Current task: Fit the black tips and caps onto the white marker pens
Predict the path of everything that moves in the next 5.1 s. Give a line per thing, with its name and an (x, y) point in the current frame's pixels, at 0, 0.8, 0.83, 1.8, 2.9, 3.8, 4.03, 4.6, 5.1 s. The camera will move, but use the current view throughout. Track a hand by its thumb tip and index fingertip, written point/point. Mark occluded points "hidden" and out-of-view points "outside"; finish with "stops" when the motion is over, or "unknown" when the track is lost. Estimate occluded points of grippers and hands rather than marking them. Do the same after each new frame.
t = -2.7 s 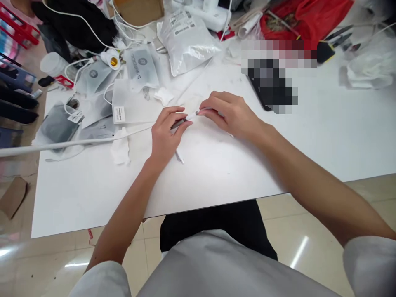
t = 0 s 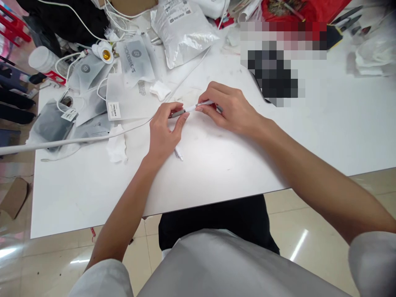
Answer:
white pen with grey grip: (191, 109) (192, 111) (192, 110) (192, 111) (198, 102) (241, 81) (253, 82) (250, 82) (241, 81)
left hand: (188, 113)/(185, 111) (189, 115)/(187, 111) (189, 115)/(188, 110) (187, 116)/(189, 113) (186, 113)/(187, 111) (189, 114)/(187, 115) (186, 115)/(188, 110) (190, 119)/(193, 110) (196, 123)/(197, 112)
right hand: (199, 108)/(199, 109) (199, 109)/(199, 111) (199, 109)/(199, 111) (197, 110)/(205, 112) (198, 102)/(207, 103) (261, 30)/(246, 66) (267, 43)/(267, 69) (269, 43)/(267, 71) (268, 36)/(256, 69)

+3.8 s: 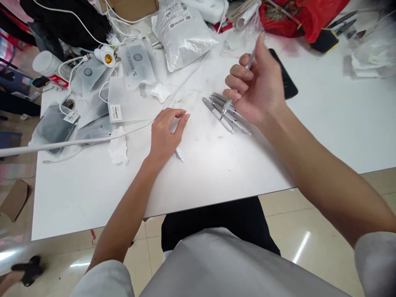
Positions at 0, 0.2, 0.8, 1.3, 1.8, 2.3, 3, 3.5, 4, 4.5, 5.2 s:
white pen with grey grip: (240, 84) (252, 85) (249, 85) (239, 85) (214, 95) (189, 101) (185, 141) (184, 143) (180, 143) (180, 146) (183, 151)
white pen with grey grip: (218, 116) (218, 116) (218, 116) (218, 116) (218, 116) (218, 116) (218, 116) (218, 116) (214, 112) (211, 110) (211, 97)
grey pen grip section: hidden hidden hidden hidden hidden hidden hidden hidden hidden (205, 105) (198, 91)
left hand: (189, 116)/(188, 117) (187, 117)/(188, 113) (191, 121)/(194, 112) (197, 125)/(198, 114) (199, 126)/(198, 123) (170, 106)/(176, 102) (182, 113)/(182, 106) (182, 116)/(184, 111) (183, 121)/(184, 117) (182, 123)/(183, 116) (180, 125)/(186, 116)
right hand: (259, 36)/(245, 70) (265, 48)/(266, 72) (267, 48)/(265, 74) (266, 42)/(255, 73) (239, 59)/(224, 81) (207, 95)/(194, 100) (186, 160)/(184, 145) (185, 165)/(185, 148) (199, 113)/(201, 107) (202, 107)/(207, 107) (201, 99)/(202, 97)

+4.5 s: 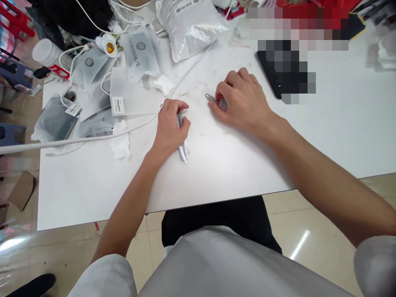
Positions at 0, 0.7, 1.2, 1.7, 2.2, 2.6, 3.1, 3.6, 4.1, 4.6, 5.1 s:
white pen with grey grip: (218, 103) (219, 88) (210, 107) (210, 113) (205, 115) (203, 116) (208, 111) (207, 110) (204, 115) (204, 111) (199, 109)
grey pen grip section: (212, 98) (205, 82) (197, 106) (198, 114) (195, 114) (195, 116) (195, 112) (196, 110) (193, 116) (192, 112) (186, 113)
left hand: (187, 117)/(188, 110) (184, 119)/(191, 110) (195, 111)/(198, 107) (192, 109)/(194, 117) (195, 112)/(192, 122) (195, 111)/(192, 128) (195, 112)/(196, 118) (195, 112)/(195, 116) (201, 118)/(200, 117) (200, 118)/(198, 113) (195, 111)/(199, 111)
right hand: (208, 100)/(213, 101) (208, 91)/(209, 89) (202, 109)/(207, 109) (198, 118)/(202, 111) (199, 116)/(204, 117) (200, 116)/(205, 120) (200, 114)/(201, 108) (200, 113)/(202, 110) (201, 112)/(208, 118) (201, 115)/(202, 112) (203, 110)/(203, 114)

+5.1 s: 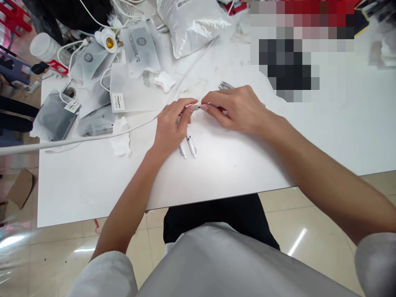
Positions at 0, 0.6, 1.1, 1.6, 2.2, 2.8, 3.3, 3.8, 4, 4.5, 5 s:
white pen with grey grip: (200, 106) (219, 104) (225, 97) (225, 97) (222, 101) (218, 105) (218, 106) (218, 107) (217, 111) stops
grey pen grip section: (187, 110) (181, 111) (167, 108) (176, 111) (181, 115) (178, 115) (177, 121) (179, 123) (182, 122) (183, 124) (183, 125)
thin black pen refill: hidden (199, 103) (200, 95) (202, 96) (200, 101) (200, 106) (201, 108) (201, 109) (198, 112) stops
left hand: (196, 108)/(200, 108) (196, 109)/(198, 103) (183, 99)/(191, 91) (192, 107)/(198, 100) (198, 112)/(201, 107) (197, 109)/(200, 107) (200, 113)/(203, 108) (199, 113)/(204, 109) stops
right hand: (204, 106)/(204, 111) (208, 104)/(204, 106) (213, 97)/(206, 99) (212, 98)/(208, 100) (211, 102)/(208, 105) (210, 107)/(206, 110) (210, 107)/(206, 111) (210, 108)/(210, 115) (209, 111)/(211, 117) (207, 115)/(206, 113) (207, 111)/(206, 115)

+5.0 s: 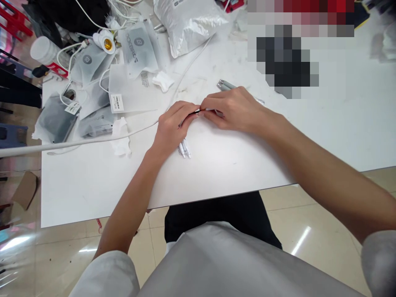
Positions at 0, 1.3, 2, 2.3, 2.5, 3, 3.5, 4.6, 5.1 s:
white pen with grey grip: (214, 111) (217, 101) (217, 87) (212, 92) (211, 96) (213, 99) (215, 90) (210, 88) (209, 89)
thin black pen refill: (197, 111) hidden hidden hidden hidden (189, 110) (191, 104) stops
left hand: (199, 114)/(202, 110) (195, 115)/(206, 102) (191, 114)/(206, 100) (195, 113)/(208, 101) (196, 112)/(206, 98) (200, 113)/(206, 98) (196, 110)/(200, 95) (195, 111)/(195, 94) (194, 115)/(193, 93)
right hand: (205, 110)/(205, 114) (201, 105)/(207, 107) (209, 90)/(205, 89) (206, 99)/(201, 96) (205, 102)/(204, 103) (202, 103)/(200, 96) (205, 92)/(203, 91) (207, 98)/(204, 84) (206, 99)/(203, 87)

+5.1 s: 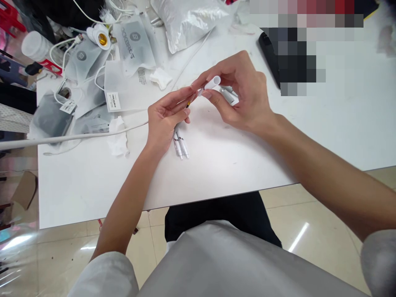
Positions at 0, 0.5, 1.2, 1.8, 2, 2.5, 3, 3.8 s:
white pen with grey grip: (209, 86) (208, 89) (205, 89) (210, 87) (209, 88) (208, 88) (204, 98) (198, 102)
left hand: (193, 114)/(192, 91) (191, 112)/(192, 90) (192, 109)/(194, 91) (198, 108)/(195, 93) (199, 109)/(195, 95) (197, 108)/(194, 94) (201, 110)/(195, 96) (196, 108)/(195, 99)
right hand: (205, 97)/(202, 84) (203, 98)/(203, 89) (202, 96)/(198, 95) (207, 88)/(202, 89) (206, 89)/(200, 91) (206, 87)/(199, 91) (205, 93)/(196, 100) (202, 104)/(191, 107)

